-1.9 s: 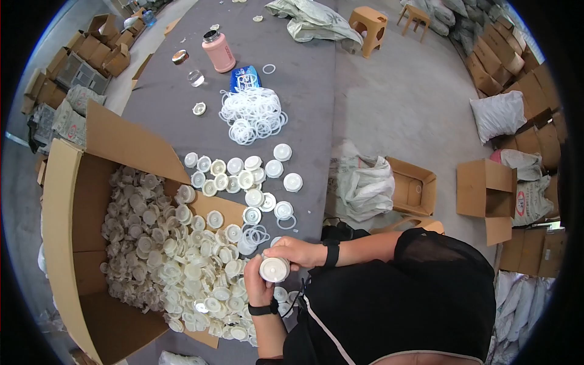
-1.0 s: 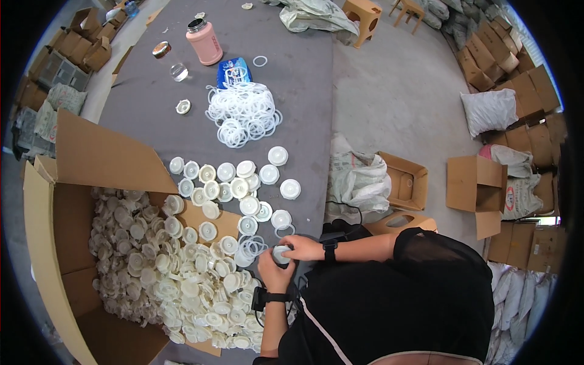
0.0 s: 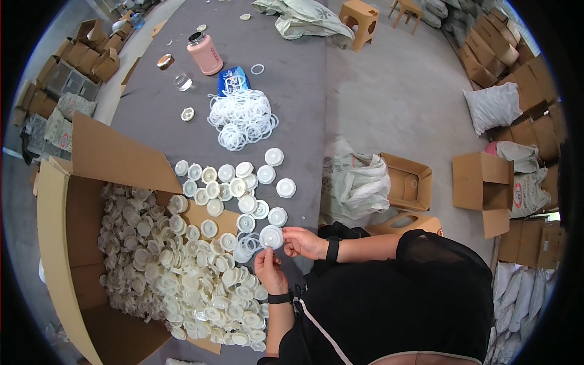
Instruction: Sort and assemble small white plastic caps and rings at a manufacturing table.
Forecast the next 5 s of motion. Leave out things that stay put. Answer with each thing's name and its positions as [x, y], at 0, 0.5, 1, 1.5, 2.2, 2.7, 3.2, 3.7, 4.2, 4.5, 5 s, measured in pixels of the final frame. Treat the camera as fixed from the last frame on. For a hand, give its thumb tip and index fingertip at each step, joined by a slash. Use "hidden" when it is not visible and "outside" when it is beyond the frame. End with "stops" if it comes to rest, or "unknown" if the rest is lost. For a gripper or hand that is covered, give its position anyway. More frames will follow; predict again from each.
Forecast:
white plastic cap: [271, 237] [264, 230] [270, 199] stops
white plastic cap: hidden hidden hidden hidden [244, 267] [245, 268] [244, 282] [251, 292] [259, 271] [257, 252] hidden
left hand: [268, 250]/[269, 252] [240, 273]/[242, 273] [232, 298]/[234, 297] [234, 290]/[235, 290] [247, 285]/[247, 284] [246, 281]/[247, 279] [242, 291]/[239, 276] [244, 278]/[240, 267] [250, 271]/[251, 261] [248, 262]/[250, 254] [274, 269]/[266, 260]
right hand: [283, 235]/[280, 237] [277, 234]/[268, 229] [244, 262]/[233, 254] [263, 260]/[251, 253] [252, 262]/[254, 262] [254, 271]/[255, 274] [250, 273]/[247, 282] [244, 284]/[248, 293] [254, 259]/[264, 271] [258, 241]/[260, 250] [251, 220]/[249, 216]

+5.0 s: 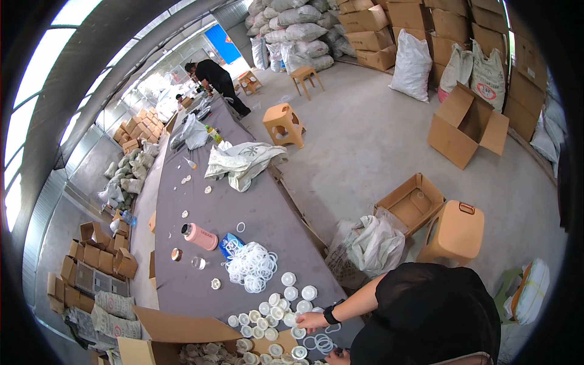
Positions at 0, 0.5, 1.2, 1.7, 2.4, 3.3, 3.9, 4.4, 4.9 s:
white plastic cap: hidden hidden [330, 343] [324, 331] [316, 342] outside hidden hidden [344, 319]
left hand: [345, 350]/[334, 348] [360, 353]/[348, 349] [322, 346]/[323, 346] [321, 341]/[317, 343] [315, 356]/[318, 353] outside [313, 347]/[318, 346] [335, 311]/[341, 311] [352, 331]/[359, 331]
right hand: [298, 328]/[297, 327] [312, 329]/[312, 332] [336, 345]/[329, 343] [322, 327]/[324, 328] [319, 338]/[323, 340] [318, 364]/outside [329, 347]/[326, 348] [354, 316]/[350, 317] [354, 314]/[351, 319]

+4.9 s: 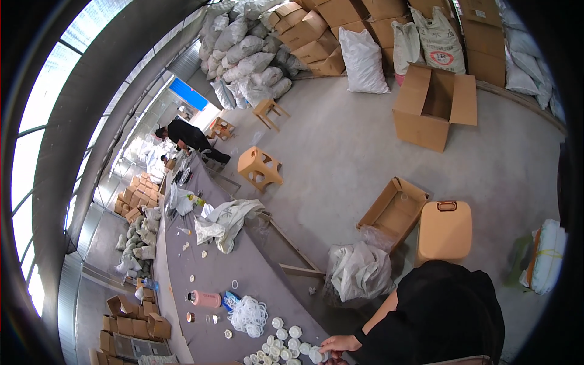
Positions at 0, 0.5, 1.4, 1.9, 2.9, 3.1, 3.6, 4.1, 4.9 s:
white plastic cap: [316, 354] outside outside outside outside outside [293, 363] stops
white plastic cap: outside outside outside outside outside outside outside outside [321, 358]
left hand: [320, 364]/[327, 364] outside outside outside outside outside outside outside outside
right hand: [320, 351]/[320, 354] outside outside outside outside outside [304, 364]/[309, 362] [307, 360]/[310, 362] [318, 352]/[322, 355]

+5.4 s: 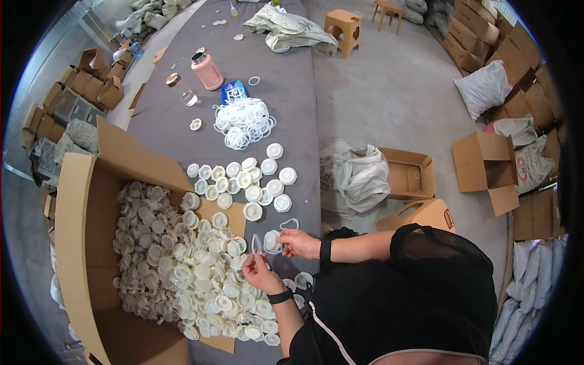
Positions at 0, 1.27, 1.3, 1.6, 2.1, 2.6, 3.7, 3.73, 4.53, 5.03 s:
white plastic cap: [273, 241] [270, 256] [270, 256] [269, 255] [269, 258] [274, 266] hidden hidden [236, 210] [236, 210]
white plastic cap: hidden hidden hidden hidden hidden hidden [261, 259] [265, 255] [286, 234] [281, 247]
translucent white ring: [256, 245] [270, 260] [270, 260] [269, 259] [269, 260] [274, 268] hidden hidden hidden hidden
left hand: [257, 256]/[254, 256] [263, 272]/[262, 266] [264, 272]/[261, 265] [261, 271]/[259, 263] [260, 271]/[262, 272] [258, 270]/[264, 262] [264, 265]/[259, 264] [265, 262]/[261, 262] [269, 249]/[266, 248] [280, 260]/[278, 257]
right hand: [277, 238]/[278, 240] [279, 247]/[277, 257] [280, 247]/[277, 256] [279, 245]/[277, 253] [276, 259]/[275, 259] [277, 255]/[278, 264] [264, 234]/[263, 234] [266, 235]/[265, 235] [289, 231]/[290, 234] [284, 243]/[285, 246]

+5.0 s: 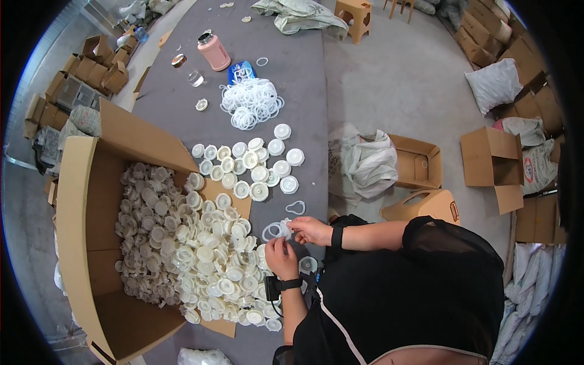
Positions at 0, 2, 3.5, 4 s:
white plastic cap: [286, 229] [261, 236] [258, 209] [237, 205]
translucent white ring: [276, 232] [264, 241] hidden hidden
left hand: [284, 243]/[282, 239] [275, 258]/[276, 250] [278, 247]/[272, 245] [250, 237]/[238, 228]
right hand: [289, 225]/[290, 228] [271, 239]/[270, 241] [271, 207]/[268, 213] [280, 227]/[281, 233]

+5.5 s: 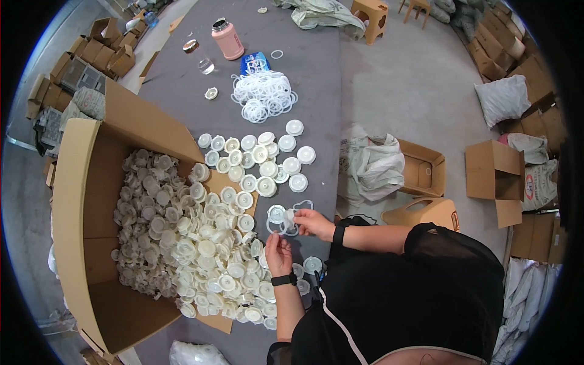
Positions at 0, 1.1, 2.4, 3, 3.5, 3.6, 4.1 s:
white plastic cap: [288, 219] [282, 233] [278, 202] [284, 194] stops
white plastic cap: [276, 214] [276, 214] [276, 214] [285, 215] [280, 215] [277, 218] [282, 228]
translucent white ring: hidden hidden [291, 228] [293, 231] [278, 225] [277, 226] [279, 230]
left hand: [277, 235]/[276, 233] [274, 246]/[275, 249] [284, 225]/[277, 220] [287, 233]/[281, 230] [271, 231]/[272, 228] [270, 232]/[272, 229] [272, 239]/[273, 240]
right hand: [295, 218]/[294, 219] [290, 232]/[289, 234] [285, 193]/[281, 200] [299, 222]/[291, 218] [288, 215]/[286, 215] [287, 219]/[285, 219] [290, 227]/[287, 227]

